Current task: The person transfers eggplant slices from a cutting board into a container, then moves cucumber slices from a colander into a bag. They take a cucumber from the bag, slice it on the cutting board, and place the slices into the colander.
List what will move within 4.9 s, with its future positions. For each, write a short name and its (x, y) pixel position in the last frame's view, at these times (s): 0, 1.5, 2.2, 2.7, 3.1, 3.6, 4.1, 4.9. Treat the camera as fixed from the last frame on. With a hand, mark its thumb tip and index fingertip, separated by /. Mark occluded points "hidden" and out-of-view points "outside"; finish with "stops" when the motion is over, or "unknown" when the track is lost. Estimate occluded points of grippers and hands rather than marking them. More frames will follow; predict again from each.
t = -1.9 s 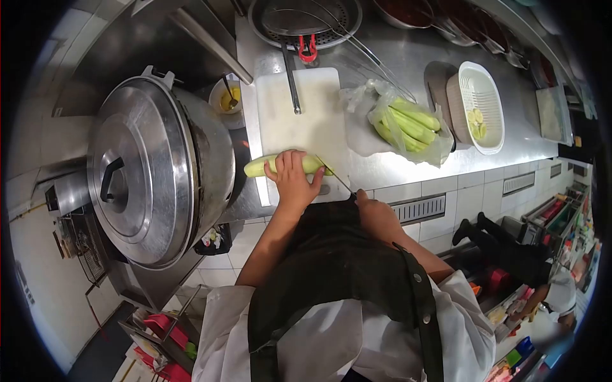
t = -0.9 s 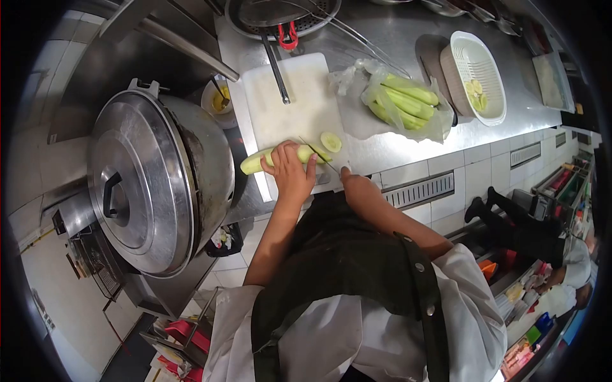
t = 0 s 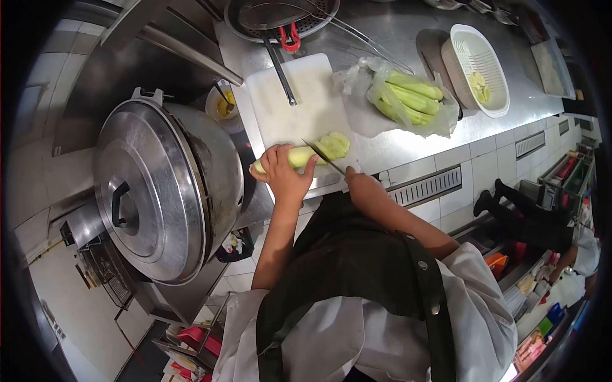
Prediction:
left hand: (316, 159)/(292, 148) (313, 161)/(290, 150) (304, 160)/(274, 153) (312, 155)/(282, 149) (313, 156)/(286, 149) (308, 157)/(284, 149) (308, 156)/(286, 148) (313, 156)/(292, 148)
right hand: (350, 181)/(351, 178) (348, 188)/(350, 185) (350, 197)/(351, 192) (350, 182)/(354, 181) (356, 190)/(357, 185) (351, 187)/(355, 184) (344, 183)/(346, 180) (341, 182)/(345, 180)

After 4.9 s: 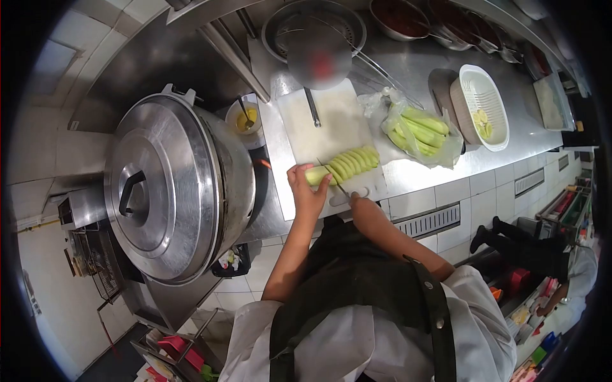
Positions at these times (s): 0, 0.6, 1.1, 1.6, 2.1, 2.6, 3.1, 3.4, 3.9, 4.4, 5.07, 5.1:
left hand: (330, 176)/(311, 166) (321, 175)/(306, 166) (321, 175)/(304, 167) (319, 175)/(302, 168) (320, 176)/(306, 170) (319, 177)/(306, 170) (316, 180)/(305, 173) (317, 179)/(306, 172) (316, 180)/(305, 172) (314, 181)/(305, 175) (318, 184)/(308, 173) (318, 184)/(308, 174)

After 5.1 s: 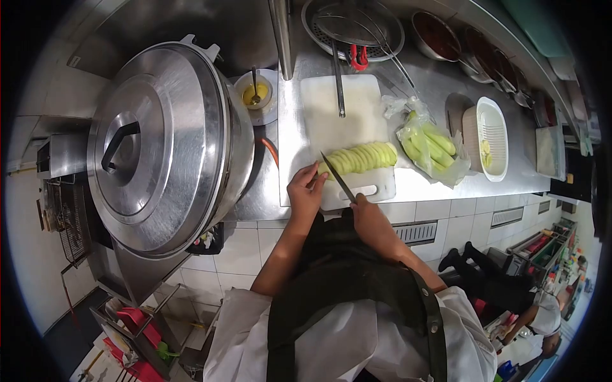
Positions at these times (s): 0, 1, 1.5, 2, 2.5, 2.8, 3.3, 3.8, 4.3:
kitchen knife with pink handle: (340, 180) (338, 178) (340, 187) (336, 187) (342, 200) (377, 204) (412, 184) (406, 146) (417, 139)
peeled cucumber: (323, 168) (325, 172) (324, 173) (321, 174) (318, 177) (273, 218) hidden hidden hidden
left hand: (327, 175)/(319, 162) (326, 177)/(320, 171) (324, 178)/(320, 173) (322, 176)/(319, 174) (318, 181)/(313, 173) (264, 221)/(264, 216) (253, 238)/(240, 231) (348, 194)/(325, 152) (356, 186)/(339, 144)
right hand: (354, 205)/(358, 205) (349, 197)/(353, 197) (353, 209)/(360, 211) (348, 206)/(352, 207) (353, 219)/(354, 219) (385, 226)/(385, 229) (408, 204)/(417, 193) (412, 159)/(415, 154) (398, 170)/(397, 139)

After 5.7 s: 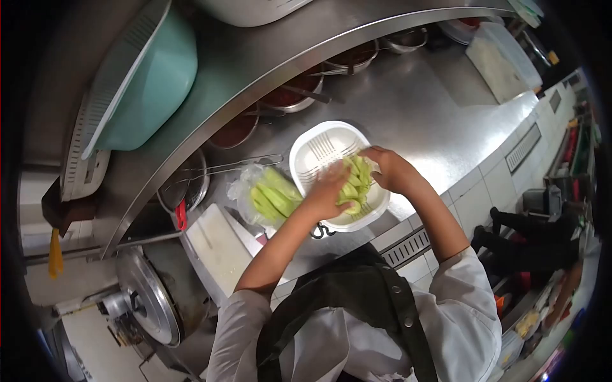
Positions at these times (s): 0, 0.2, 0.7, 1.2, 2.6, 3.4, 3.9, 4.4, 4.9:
kitchen knife with pink handle: (251, 239) (251, 239) (251, 239) (251, 239) (242, 269) (244, 270) (247, 262) (233, 248) (207, 264)
row of cucumber slices: (356, 181) (356, 182) (344, 187) stops
peeled cucumber: hidden hidden (258, 202) (250, 217) (212, 273) stops
small cucumber end piece: hidden hidden hidden hidden hidden (229, 260) (233, 261) (218, 270) (212, 344)
clear plastic bag of cucumbers: (270, 196) (270, 196) (268, 207) (251, 216) (256, 215) stops
left hand: (353, 206)/(349, 166) (353, 212)/(352, 176) (240, 234)/(226, 212) (229, 245)/(213, 223) (227, 274)/(214, 268) (227, 270)/(219, 268) (241, 263)/(229, 252) (225, 274)/(223, 273) (214, 338)/(211, 341)
right hand: (373, 176)/(361, 157) (364, 176)/(354, 162) (258, 206)/(255, 191) (245, 219)/(242, 199) (257, 282)/(257, 276) (260, 280)/(259, 275) (260, 280)/(264, 277) (242, 269)/(252, 257) (220, 278)/(224, 275)

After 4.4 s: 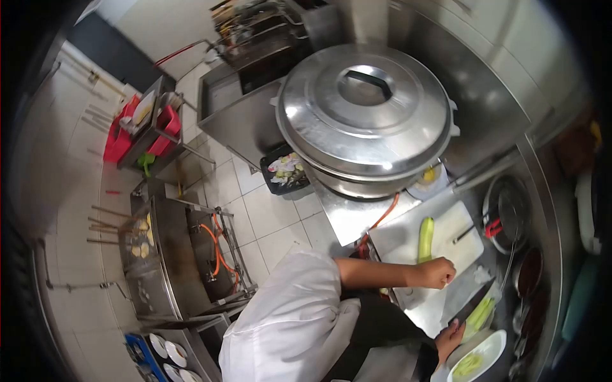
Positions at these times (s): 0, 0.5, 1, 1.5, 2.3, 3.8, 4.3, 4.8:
kitchen knife with pink handle: (471, 306) (463, 272) (439, 300) (423, 294) (425, 284) (416, 287) (420, 286) (416, 279)
small cucumber end piece: (447, 277) (279, 184) hidden hidden hidden hidden hidden hidden
left hand: (439, 282)/(441, 280) (291, 191)/(283, 181) (434, 272)/(442, 264) (432, 273)/(436, 258) (433, 272)/(436, 257) (434, 270)/(441, 249) stops
right hand: (457, 319)/(458, 320) (451, 293)/(450, 293) (432, 317)/(435, 319) (421, 314)/(422, 317) (424, 304)/(424, 303) (413, 311)/(415, 308) (419, 304)/(418, 308) (414, 298)/(414, 299)

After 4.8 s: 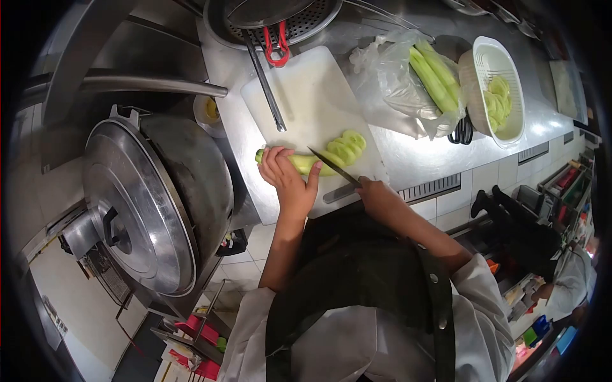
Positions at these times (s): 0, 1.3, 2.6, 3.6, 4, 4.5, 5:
kitchen knife with pink handle: (338, 170) (338, 183) (329, 173) (334, 170) (336, 182) (328, 171) (333, 181)
left hand: (320, 164)/(292, 150) (310, 164)/(273, 148) (321, 172)/(285, 159) (317, 171)/(286, 160) (313, 170)/(288, 160) (307, 172)/(283, 160) (306, 171)/(286, 162)
right hand: (360, 191)/(363, 187) (363, 208)/(366, 204) (355, 199)/(356, 191) (352, 193)/(356, 191) (361, 207)/(367, 203) (348, 191)/(352, 190) (361, 202)/(362, 199)

